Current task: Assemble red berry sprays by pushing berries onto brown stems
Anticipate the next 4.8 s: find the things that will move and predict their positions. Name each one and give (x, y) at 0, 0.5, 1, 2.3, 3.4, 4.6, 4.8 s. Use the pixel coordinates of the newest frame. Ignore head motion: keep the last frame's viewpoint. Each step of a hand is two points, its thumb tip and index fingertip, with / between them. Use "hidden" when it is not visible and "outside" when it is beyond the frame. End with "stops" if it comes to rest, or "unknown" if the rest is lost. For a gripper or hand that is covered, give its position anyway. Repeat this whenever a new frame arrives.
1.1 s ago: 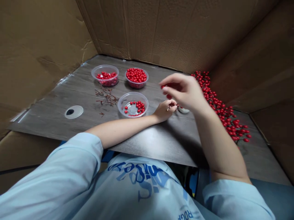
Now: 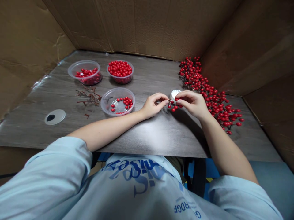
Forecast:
red berry: (181, 106) (180, 108) (177, 127) stops
red berry: (176, 99) (175, 101) (171, 103) (171, 102) (171, 101) stops
right hand: (176, 101)/(175, 99) (175, 103)/(173, 100) (172, 103)/(170, 100) (170, 104)/(172, 101) (172, 102)/(175, 100) stops

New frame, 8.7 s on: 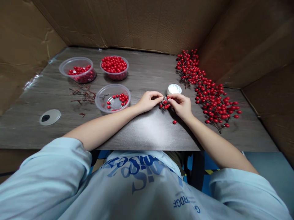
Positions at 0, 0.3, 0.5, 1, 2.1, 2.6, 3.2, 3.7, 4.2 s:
brown stem with red berries: (164, 103) (164, 104) (164, 104) (164, 104) (166, 100) (166, 99) (166, 100) (166, 102) (165, 96)
left hand: (163, 98)/(164, 100) (163, 99)/(164, 100) (163, 99)/(164, 100) (163, 99)/(164, 100) (163, 97)/(164, 97) (163, 97)/(163, 98) (163, 98)/(164, 99) (164, 98)/(165, 100) (161, 93)/(162, 94)
right hand: (168, 100)/(167, 98) (167, 100)/(167, 98) (167, 100)/(166, 98) (167, 100)/(166, 98) (172, 97)/(172, 93) (168, 100)/(167, 98) (167, 102)/(165, 100) (167, 100)/(166, 97) (174, 95)/(172, 96)

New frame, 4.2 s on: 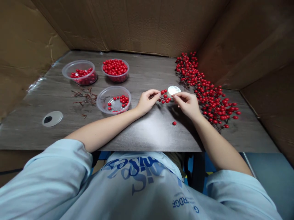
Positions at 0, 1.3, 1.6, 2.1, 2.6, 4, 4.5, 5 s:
brown stem with red berries: (165, 97) (184, 90) (183, 91) (183, 92) (185, 90) (162, 89) (167, 92) (167, 93)
red berry: (174, 123) (174, 123) (174, 123) (174, 123) (174, 123) (172, 106) (171, 99) (170, 100)
left hand: (161, 94)/(161, 95) (175, 86)/(175, 87) (173, 88)/(174, 90) (173, 91)/(174, 93) (176, 88)/(176, 90) (161, 98)/(160, 100) (163, 101)/(163, 101) (165, 102)/(164, 102)
right hand: (173, 97)/(171, 97) (193, 88)/(192, 91) (191, 90)/(191, 92) (191, 90)/(190, 92) (194, 88)/(192, 91) (171, 108)/(169, 105) (172, 101)/(171, 98) (170, 102)/(170, 100)

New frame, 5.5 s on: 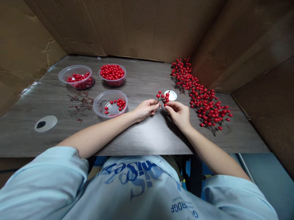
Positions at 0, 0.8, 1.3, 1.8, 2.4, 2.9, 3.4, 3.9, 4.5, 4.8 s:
brown stem with red berries: (163, 98) (163, 98) (159, 92) (163, 94) (163, 94) (163, 94) (160, 93) (157, 92) (161, 95) (162, 97)
red berry: hidden hidden hidden hidden hidden hidden (149, 93) (162, 103) stops
left hand: (161, 106)/(160, 107) (160, 106)/(159, 108) (159, 100)/(158, 102) (160, 102)/(159, 102) (161, 101)/(160, 103) (162, 100)/(159, 103) unknown
right hand: (166, 107)/(165, 105) (164, 107)/(163, 105) (161, 95)/(158, 94) (108, 98)/(110, 103) (113, 103)/(113, 103) unknown

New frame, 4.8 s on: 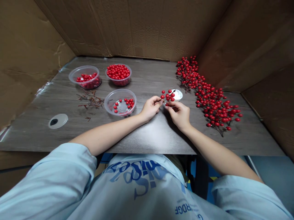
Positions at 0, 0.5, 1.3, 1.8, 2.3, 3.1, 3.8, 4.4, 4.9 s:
brown stem with red berries: (168, 97) (169, 98) (167, 95) (162, 91) (162, 91) (170, 97) stops

